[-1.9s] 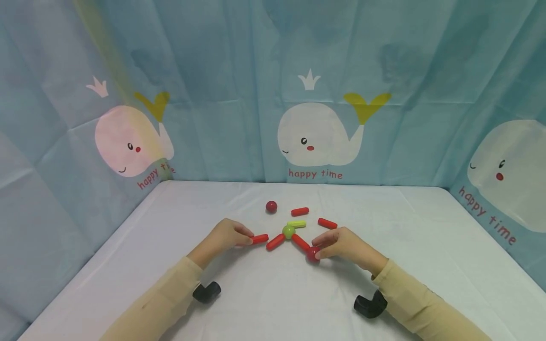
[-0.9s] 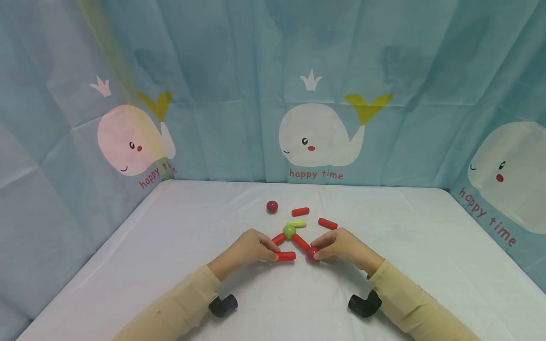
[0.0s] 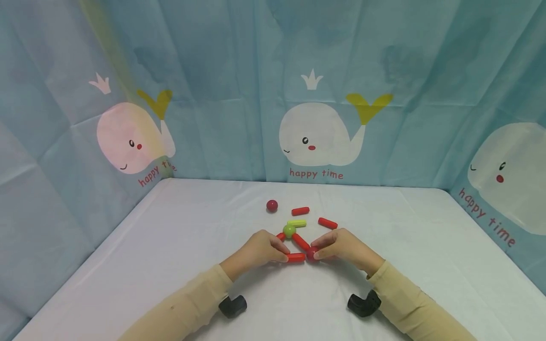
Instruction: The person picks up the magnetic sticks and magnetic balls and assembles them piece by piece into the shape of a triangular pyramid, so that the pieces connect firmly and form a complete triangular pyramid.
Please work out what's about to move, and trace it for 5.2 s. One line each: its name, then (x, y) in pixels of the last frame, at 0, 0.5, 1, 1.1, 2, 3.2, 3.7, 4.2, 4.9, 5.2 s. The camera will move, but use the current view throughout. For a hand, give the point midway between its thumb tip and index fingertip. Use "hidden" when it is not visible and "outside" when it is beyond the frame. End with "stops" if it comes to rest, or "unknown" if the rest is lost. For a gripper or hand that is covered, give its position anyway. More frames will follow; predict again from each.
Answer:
red magnetic ball: (272, 206) (272, 206) (272, 206) (272, 206) (272, 206) (273, 208) (270, 217) (268, 222) (271, 241) (274, 249)
left hand: (283, 260) (285, 261) (285, 260) (283, 258) (263, 208) (268, 208) (265, 215) (263, 222) (267, 243) (270, 252)

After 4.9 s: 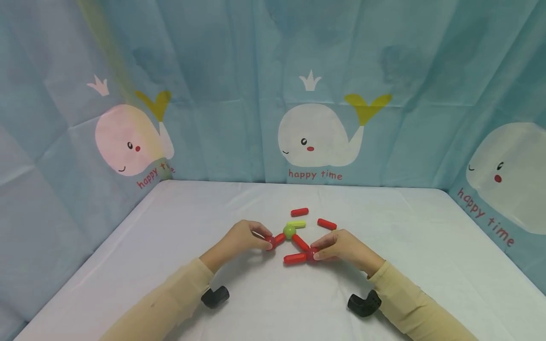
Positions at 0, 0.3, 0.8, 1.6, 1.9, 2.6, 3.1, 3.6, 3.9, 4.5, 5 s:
red magnetic ball: (270, 242) (273, 251) (277, 259) stops
left hand: (267, 244) (269, 253) (274, 262) (265, 240) (266, 244) (269, 246) (273, 246) (275, 247) (276, 248) (273, 255) (273, 252)

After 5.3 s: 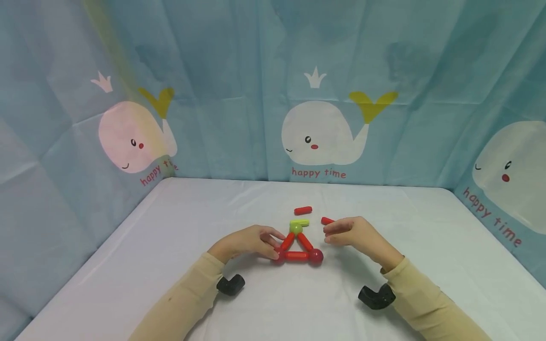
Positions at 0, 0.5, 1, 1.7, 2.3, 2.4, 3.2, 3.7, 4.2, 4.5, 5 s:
red magnetic stick: (328, 222) (328, 222) (331, 223) (330, 223) (329, 214) (329, 215) (321, 225) (318, 236) (313, 240) (312, 242) (308, 242)
right hand: (319, 237) (331, 214) (329, 218) (326, 224) (325, 217) (324, 217) (316, 228) (312, 238) (307, 242) (306, 243) (304, 245)

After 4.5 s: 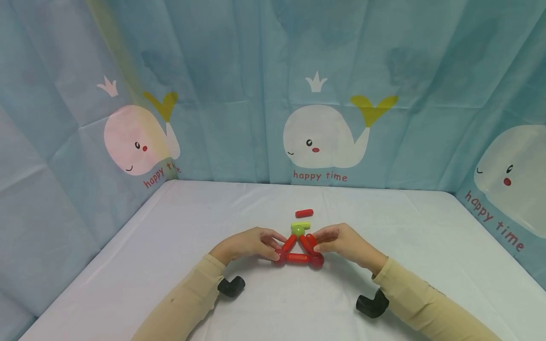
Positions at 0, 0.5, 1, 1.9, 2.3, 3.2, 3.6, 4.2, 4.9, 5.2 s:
lime green magnetic stick: (301, 225) (301, 225) (301, 225) (301, 225) (301, 225) (300, 227) (295, 227) (292, 229) (283, 231) (282, 233)
left hand: (279, 253) (279, 253) (279, 253) (279, 229) (285, 221) (293, 224) (286, 228) (281, 232) (273, 235) (273, 237)
right hand: (307, 246) (304, 247) (310, 257) (313, 259) stops

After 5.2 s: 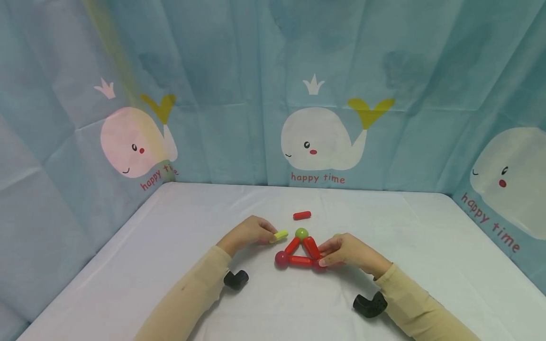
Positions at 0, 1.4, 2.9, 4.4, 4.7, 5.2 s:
red magnetic ball: (282, 259) (282, 259) (282, 259) (283, 269) (292, 273) (300, 273)
red magnetic ball: (319, 264) (319, 263) (319, 266) (313, 249) (314, 246) (315, 242)
green magnetic ball: (301, 234) (301, 234) (301, 234) (282, 235) (280, 239) (280, 244)
red magnetic stick: (293, 246) (293, 246) hidden (282, 250) (284, 256) (289, 258)
red magnetic stick: (307, 248) (307, 248) (307, 248) (300, 243) (300, 243) (292, 243)
red magnetic stick: (312, 247) (312, 247) (311, 248) (305, 240) stops
lime green magnetic stick: (280, 235) (292, 240) (294, 246) (288, 248) (293, 251) (299, 251)
left hand: (271, 239) (286, 244) (287, 249) (276, 236) (273, 241) (280, 218)
right hand: (312, 261) (312, 260) (310, 257) (308, 249) (310, 246) (314, 243)

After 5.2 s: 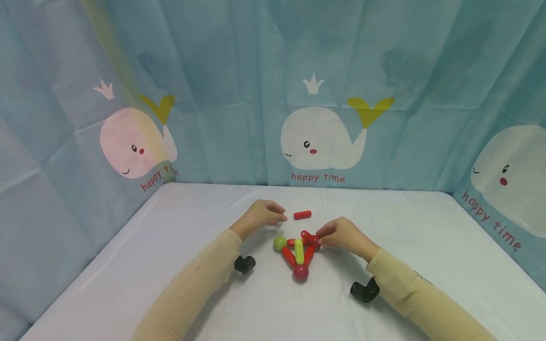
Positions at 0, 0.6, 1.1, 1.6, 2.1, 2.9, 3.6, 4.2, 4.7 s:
red magnetic stick: (308, 257) (308, 256) (308, 256) (309, 248) (309, 238) hidden hidden hidden hidden
red magnetic ball: (300, 273) (300, 273) (300, 273) (304, 268) (312, 256) (315, 251) stops
red magnetic ball: (315, 242) (314, 243) (314, 242) (310, 236) (305, 226) stops
red magnetic stick: (289, 258) (289, 257) (289, 256) (290, 254) (294, 249) stops
red magnetic stick: (308, 237) (307, 237) (307, 237) (305, 232) (301, 223) stops
lime green magnetic stick: (299, 251) (299, 251) (299, 251) (300, 246) (305, 238) stops
red magnetic stick: (302, 215) (302, 215) (301, 216) (283, 220) (274, 226) (276, 223) (289, 230) stops
left hand: (280, 218) (293, 213) (291, 217) (271, 224) (265, 230) (270, 226) (283, 232) (284, 233) (286, 235)
right hand: (314, 243) (309, 270) (299, 275) (300, 269) (307, 254) (309, 250) (309, 250) (301, 234) (298, 230)

